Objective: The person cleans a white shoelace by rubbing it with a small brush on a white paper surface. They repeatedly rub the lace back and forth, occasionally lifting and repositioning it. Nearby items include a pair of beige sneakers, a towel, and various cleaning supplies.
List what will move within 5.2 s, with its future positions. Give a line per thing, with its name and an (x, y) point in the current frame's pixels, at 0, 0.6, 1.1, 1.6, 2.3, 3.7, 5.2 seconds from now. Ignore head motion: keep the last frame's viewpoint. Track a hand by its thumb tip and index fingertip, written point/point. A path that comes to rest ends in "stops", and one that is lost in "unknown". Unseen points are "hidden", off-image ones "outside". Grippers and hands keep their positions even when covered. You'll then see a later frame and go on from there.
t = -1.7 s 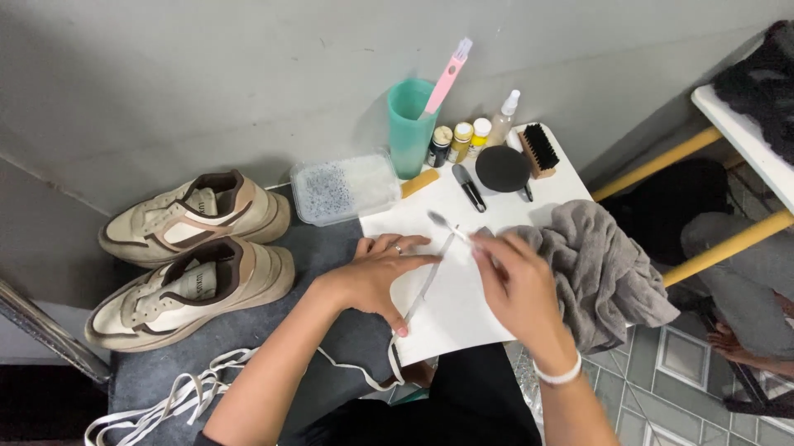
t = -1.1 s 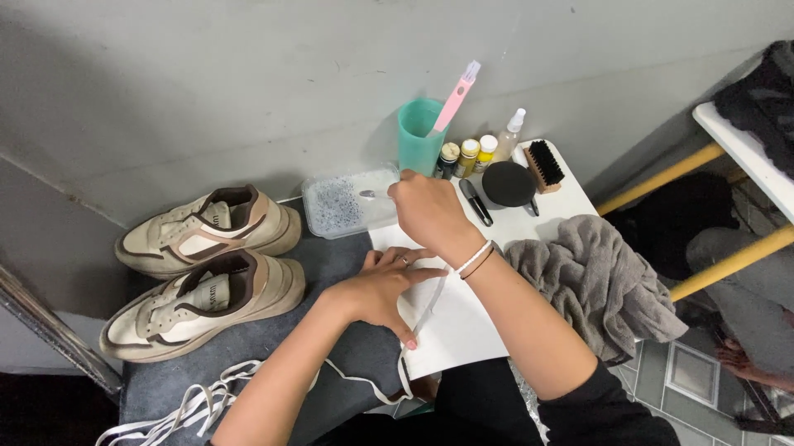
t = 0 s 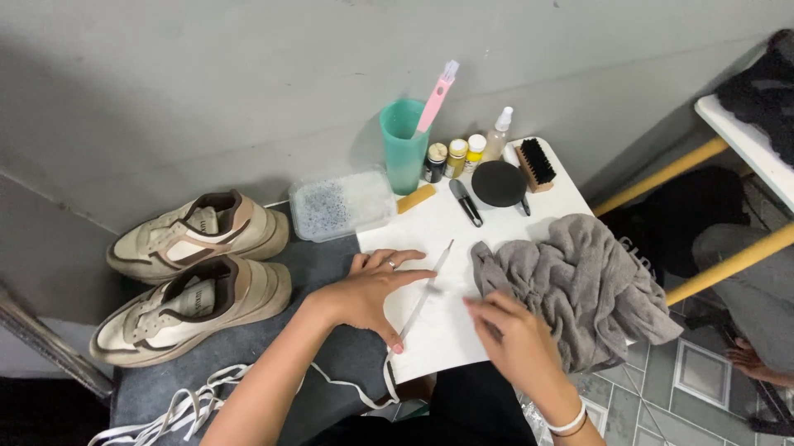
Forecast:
small white toothbrush: (457, 297) (452, 298) (446, 316) (431, 330) (439, 325) (445, 315) (450, 307)
right hand: (474, 319)/(464, 302) (469, 317)/(460, 306) (462, 336)/(449, 323) (450, 345)/(440, 338) (459, 343)/(446, 329) (463, 334)/(451, 318) (467, 327)/(459, 311)

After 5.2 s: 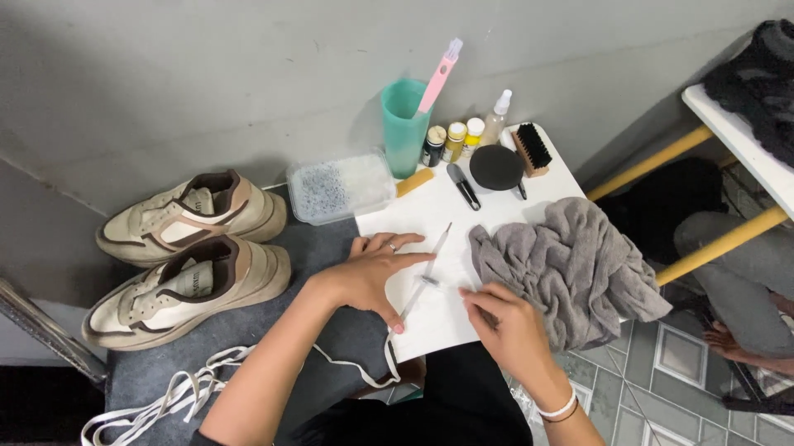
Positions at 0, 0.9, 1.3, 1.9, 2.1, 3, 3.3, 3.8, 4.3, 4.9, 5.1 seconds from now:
small white toothbrush: (452, 287) (448, 293) (455, 287) (446, 302) (440, 307) (442, 308) (454, 291) (452, 291) (449, 294) (448, 288) (452, 286)
right hand: (468, 307)/(460, 292) (463, 314)/(454, 303) (472, 303)/(465, 291) (463, 316)/(450, 305) (459, 320)/(447, 309) (461, 318)/(449, 306) (467, 306)/(457, 299) (468, 306)/(460, 300) (466, 312)/(452, 301) (467, 303)/(459, 296) (468, 303)/(459, 291)

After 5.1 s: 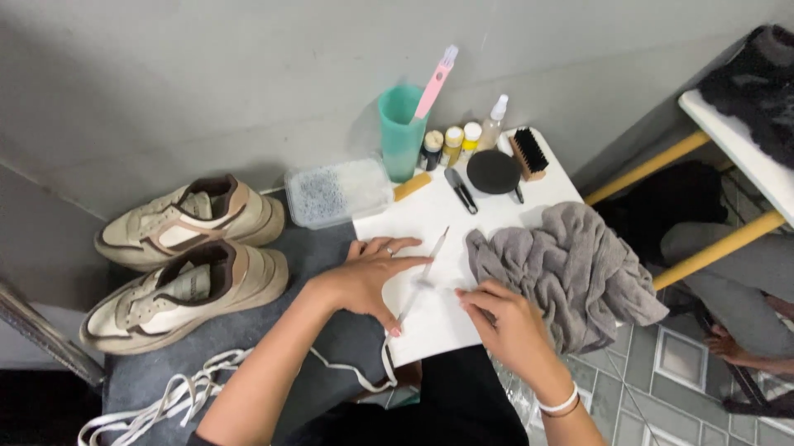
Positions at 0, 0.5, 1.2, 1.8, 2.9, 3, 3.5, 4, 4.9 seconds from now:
small white toothbrush: (448, 290) (440, 304) (441, 300) (438, 306) (444, 300) (454, 286) (450, 293) (441, 304) (442, 296)
right hand: (464, 307)/(455, 294) (456, 322)/(446, 314) (457, 316)/(448, 307) (456, 322)/(444, 310) (459, 317)/(448, 309) (469, 303)/(461, 292) (463, 312)/(454, 300) (457, 319)/(446, 308) (459, 313)/(450, 306)

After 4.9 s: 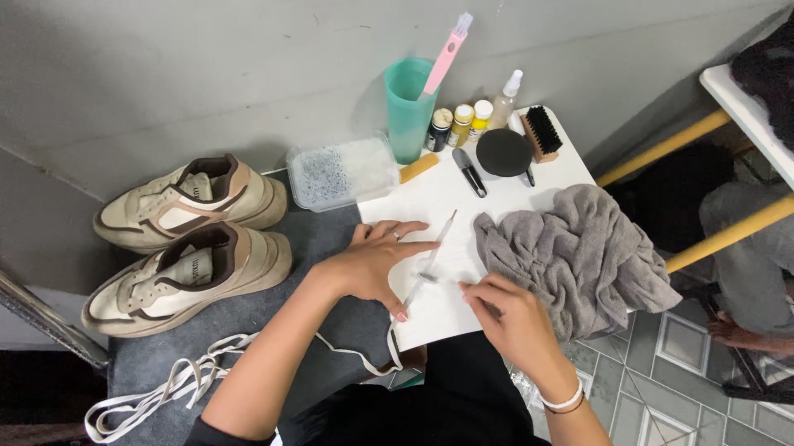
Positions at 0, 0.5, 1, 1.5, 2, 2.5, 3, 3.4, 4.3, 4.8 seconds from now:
small white toothbrush: (450, 282) (455, 286) (448, 295) (460, 275) (462, 268) (451, 282) (458, 276) (447, 290) (447, 293) (458, 275)
right hand: (467, 300)/(458, 293) (470, 303)/(458, 296) (467, 308)/(457, 301) (478, 297)/(467, 297) (480, 287)/(469, 288) (470, 296)/(459, 288) (473, 294)/(467, 285) (465, 306)/(453, 295) (465, 309)/(453, 294) (475, 293)/(466, 281)

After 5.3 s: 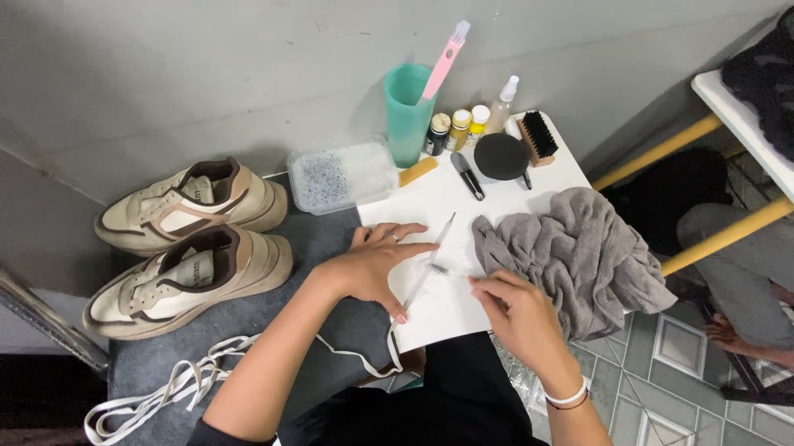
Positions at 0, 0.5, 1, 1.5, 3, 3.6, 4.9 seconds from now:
small white toothbrush: (460, 276) (451, 285) (446, 292) (449, 287) (445, 287) (453, 284) (455, 270)
right hand: (477, 294)/(468, 283) (468, 303)/(457, 291) (464, 307)/(452, 297) (467, 303)/(455, 291) (461, 303)/(454, 306) (468, 300)/(457, 294) (478, 286)/(462, 287)

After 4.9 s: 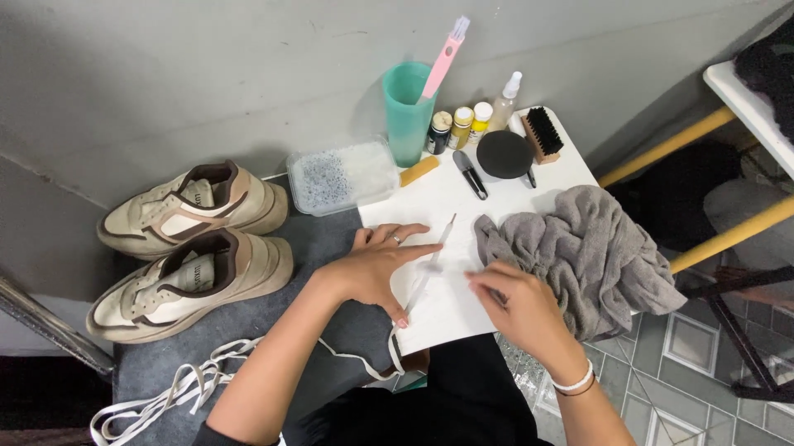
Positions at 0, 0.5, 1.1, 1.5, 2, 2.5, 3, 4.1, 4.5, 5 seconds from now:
small white toothbrush: (457, 273) (458, 273) (456, 278) (444, 298) (449, 292) (458, 289) (459, 279) (445, 299) (456, 291) (455, 290)
right hand: (479, 289)/(463, 290) (479, 293)/(467, 294) (467, 300)/(458, 291) (464, 315)/(451, 302) (467, 308)/(455, 298) (478, 306)/(466, 302) (474, 298)/(465, 281) (464, 317)/(453, 304) (478, 310)/(461, 306) (479, 304)/(460, 302)

